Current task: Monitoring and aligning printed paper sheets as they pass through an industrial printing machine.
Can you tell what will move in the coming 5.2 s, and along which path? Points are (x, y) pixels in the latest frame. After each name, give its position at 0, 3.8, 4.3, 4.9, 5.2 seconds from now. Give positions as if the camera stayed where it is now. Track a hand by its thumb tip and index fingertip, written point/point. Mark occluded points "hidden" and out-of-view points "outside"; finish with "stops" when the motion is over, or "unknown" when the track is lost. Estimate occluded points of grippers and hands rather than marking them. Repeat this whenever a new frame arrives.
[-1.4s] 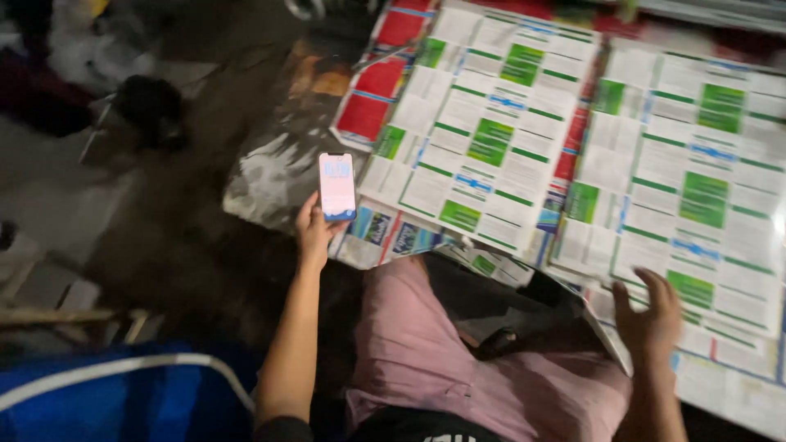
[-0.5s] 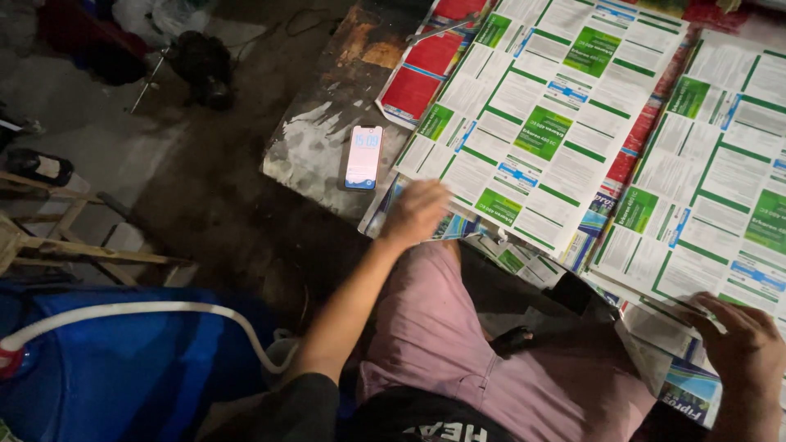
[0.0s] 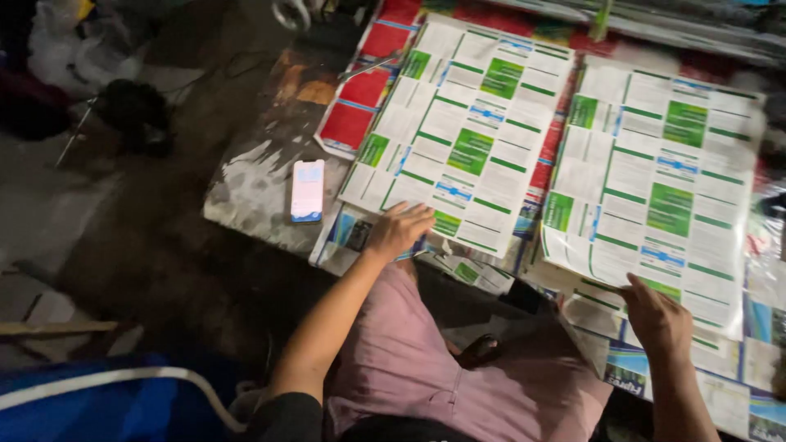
green and white printed sheet: (657, 196) outside outside outside outside
green and white printed sheet: (461, 138) (461, 138) (461, 138) (461, 138) (480, 140)
right hand: (621, 289)/(628, 276) (630, 306)/(631, 288) (645, 306)/(643, 305) (655, 284)/(637, 269) (650, 240)/(641, 221)

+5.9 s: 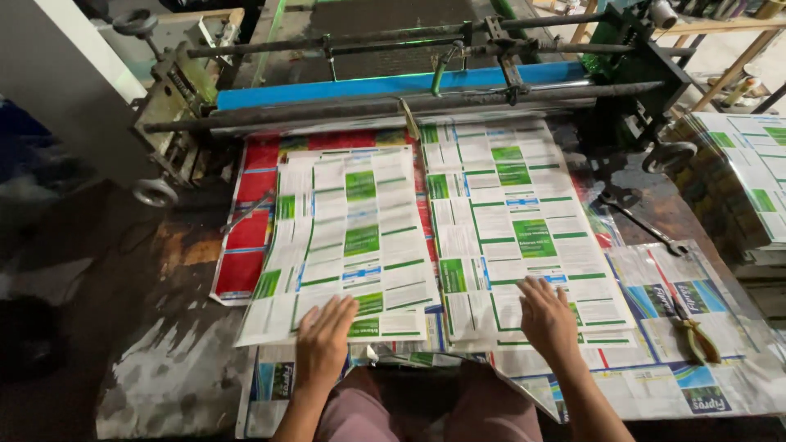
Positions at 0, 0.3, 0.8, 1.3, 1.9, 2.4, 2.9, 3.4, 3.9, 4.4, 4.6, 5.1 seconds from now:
green and white printed sheet: (344, 243) (342, 218) (346, 172) (340, 44) stops
green and white printed sheet: (526, 252) (526, 252) (526, 252) (551, 258) (530, 249) (513, 169) (436, 57) stops
green and white printed sheet: (381, 327) (381, 327) (381, 327) (381, 327) (381, 327) (381, 327) (339, 251) (337, 224) (340, 190) (331, 71) stops
left hand: (336, 321)/(353, 302) (343, 290)/(360, 276) (349, 252)/(352, 232) (368, 338)/(362, 303) (366, 343)/(361, 307) (364, 340)/(361, 306) (342, 307)/(346, 303) (343, 305)/(356, 289) (367, 294)/(368, 271) (357, 341)/(354, 317) (354, 340)/(356, 320) (350, 336)/(353, 327)
right hand: (523, 299)/(517, 280) (505, 334)/(512, 295) (512, 342)/(506, 320) (534, 319)/(520, 314) (523, 307)/(498, 295) (501, 256)/(490, 233) (504, 254)/(498, 240) (505, 255)/(498, 244) (498, 292)/(493, 289) (510, 342)/(504, 328) (508, 334)/(506, 331) (512, 327)/(509, 307)

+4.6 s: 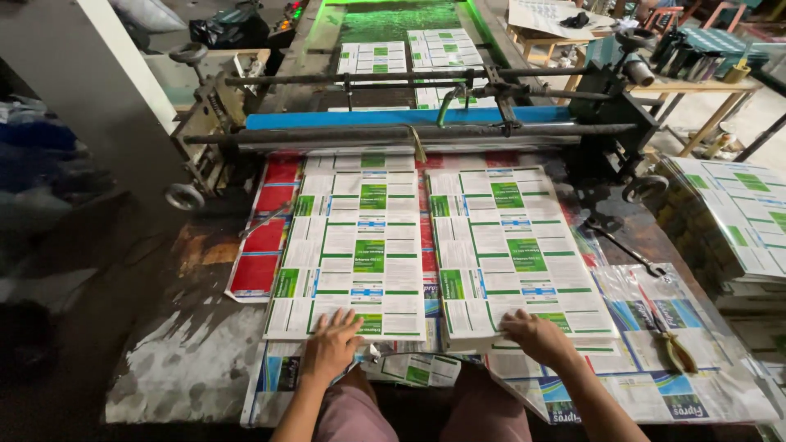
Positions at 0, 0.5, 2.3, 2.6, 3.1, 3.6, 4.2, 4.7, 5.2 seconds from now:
green and white printed sheet: (516, 252) (512, 252) (516, 246) (508, 228) (498, 169) (455, 73) stops
green and white printed sheet: (351, 253) (351, 253) (351, 253) (351, 253) (351, 253) (376, 212) (390, 202) (373, 195) (369, 89)
green and white printed sheet: hidden hidden (523, 324) (523, 324) (523, 324) (523, 324) (523, 324) (523, 324) (515, 243)
left hand: (362, 335)/(364, 317) (357, 333)/(360, 325) (330, 430)/(326, 411) (363, 342)/(360, 316) (365, 335)/(364, 314) (354, 318)/(354, 315) (346, 301)/(359, 298) (355, 276)/(365, 266) (366, 343)/(360, 315)
right hand: (504, 334)/(502, 331) (507, 327)/(504, 307) (526, 319)/(513, 310) (517, 320)/(496, 311) (497, 270)/(485, 250) (500, 259)/(499, 246) (499, 259)/(499, 247) (498, 314)/(492, 302) (510, 329)/(501, 325)

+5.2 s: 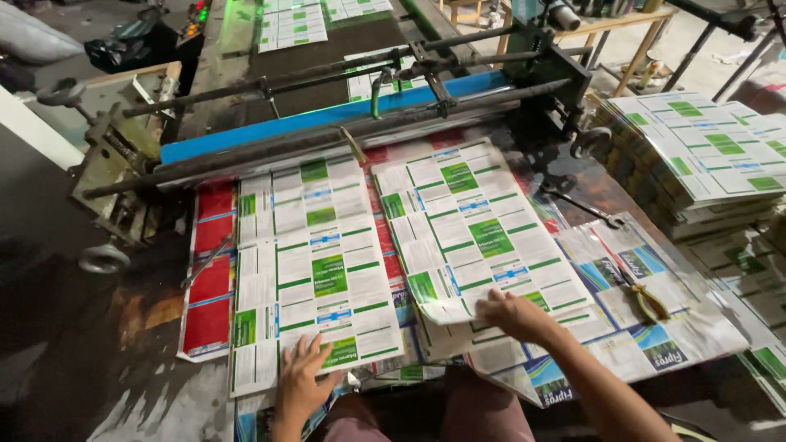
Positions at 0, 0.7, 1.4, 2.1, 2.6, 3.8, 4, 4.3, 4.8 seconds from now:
green and white printed sheet: (476, 231) (471, 239) (463, 245) (446, 247) (442, 217) (339, 84) stops
green and white printed sheet: (317, 307) (317, 307) (317, 307) (317, 307) (317, 307) (287, 236) (291, 221) (281, 215) (257, 98)
green and white printed sheet: hidden hidden hidden (501, 320) (501, 320) (501, 320) (501, 320) (470, 240) (466, 239)
left hand: (343, 368)/(332, 339) (335, 368)/(332, 345) (334, 368)/(331, 346) (332, 366)/(330, 345) (330, 363)/(331, 343) (315, 315)/(325, 300) (309, 293)/(321, 276) (333, 311)/(329, 289) (333, 372)/(328, 348)
right hand: (487, 319)/(478, 317) (474, 329)/(480, 320) (476, 313)/(467, 300) (478, 311)/(468, 311) (475, 287)/(457, 285) (473, 351)/(473, 320) (487, 342)/(475, 325) (489, 326)/(473, 323) (495, 316)/(469, 307)

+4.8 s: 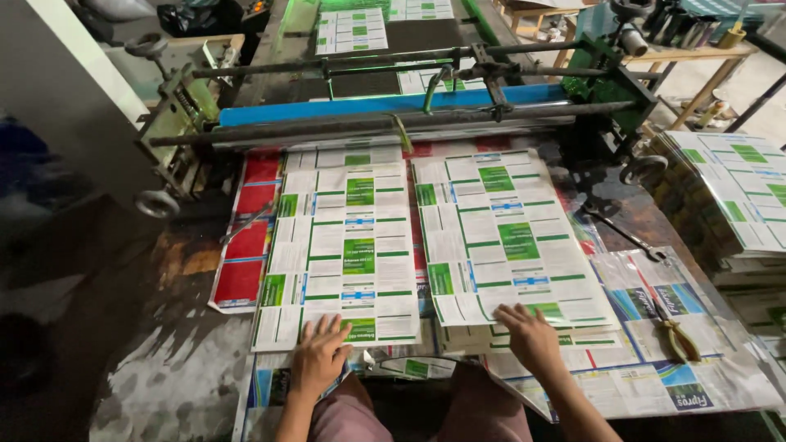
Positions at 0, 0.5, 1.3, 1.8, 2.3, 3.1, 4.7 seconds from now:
green and white printed sheet: (506, 238) (490, 202) (442, 58) stops
green and white printed sheet: (341, 254) (341, 254) (360, 224) (351, 216) (347, 191) (392, 28) (392, 28)
green and white printed sheet: (522, 338) (522, 338) (522, 338) (522, 338) (522, 338) (508, 245) (455, 39)
green and white printed sheet: hidden hidden (374, 281) (374, 281) (374, 281) (374, 281) (355, 232)
left hand: (353, 346)/(351, 322) (352, 340)/(350, 319) (328, 303)/(335, 298) (334, 296)/(343, 286) (352, 271)/(354, 256) (343, 342)/(350, 324) (336, 324)/(338, 330)
right hand: (520, 321)/(495, 308) (494, 277)/(479, 270) (496, 261)/(487, 244) (496, 328)/(495, 312) (502, 340)/(494, 322) (503, 325)/(496, 309) (485, 262)/(489, 236)

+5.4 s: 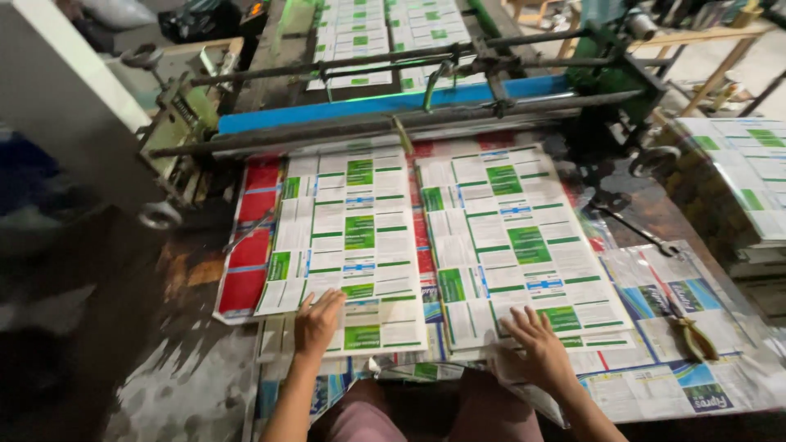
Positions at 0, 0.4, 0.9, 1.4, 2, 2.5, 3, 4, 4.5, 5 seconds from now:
green and white printed sheet: (341, 231) (350, 203) (362, 81) stops
green and white printed sheet: (516, 246) (526, 247) (529, 246) (517, 251) (505, 226) (485, 183) (449, 81) stops
green and white printed sheet: (362, 334) (362, 334) (362, 334) (362, 334) (362, 334) (362, 334) (358, 259) (365, 218) (555, 147) (555, 147)
green and white printed sheet: hidden hidden hidden (541, 259) (541, 259) (541, 259) (541, 259) (541, 259) (582, 241) (592, 255)
left hand: (328, 306)/(346, 295) (348, 302)/(351, 283) unknown
right hand: (506, 349)/(501, 319) (507, 345)/(508, 340) (509, 328)/(509, 331) (505, 320)/(513, 310) (514, 317)/(496, 303) (501, 273)/(491, 248) (498, 270)/(494, 254) (509, 363)/(510, 328) (508, 345)/(508, 330) (514, 312)/(519, 315)

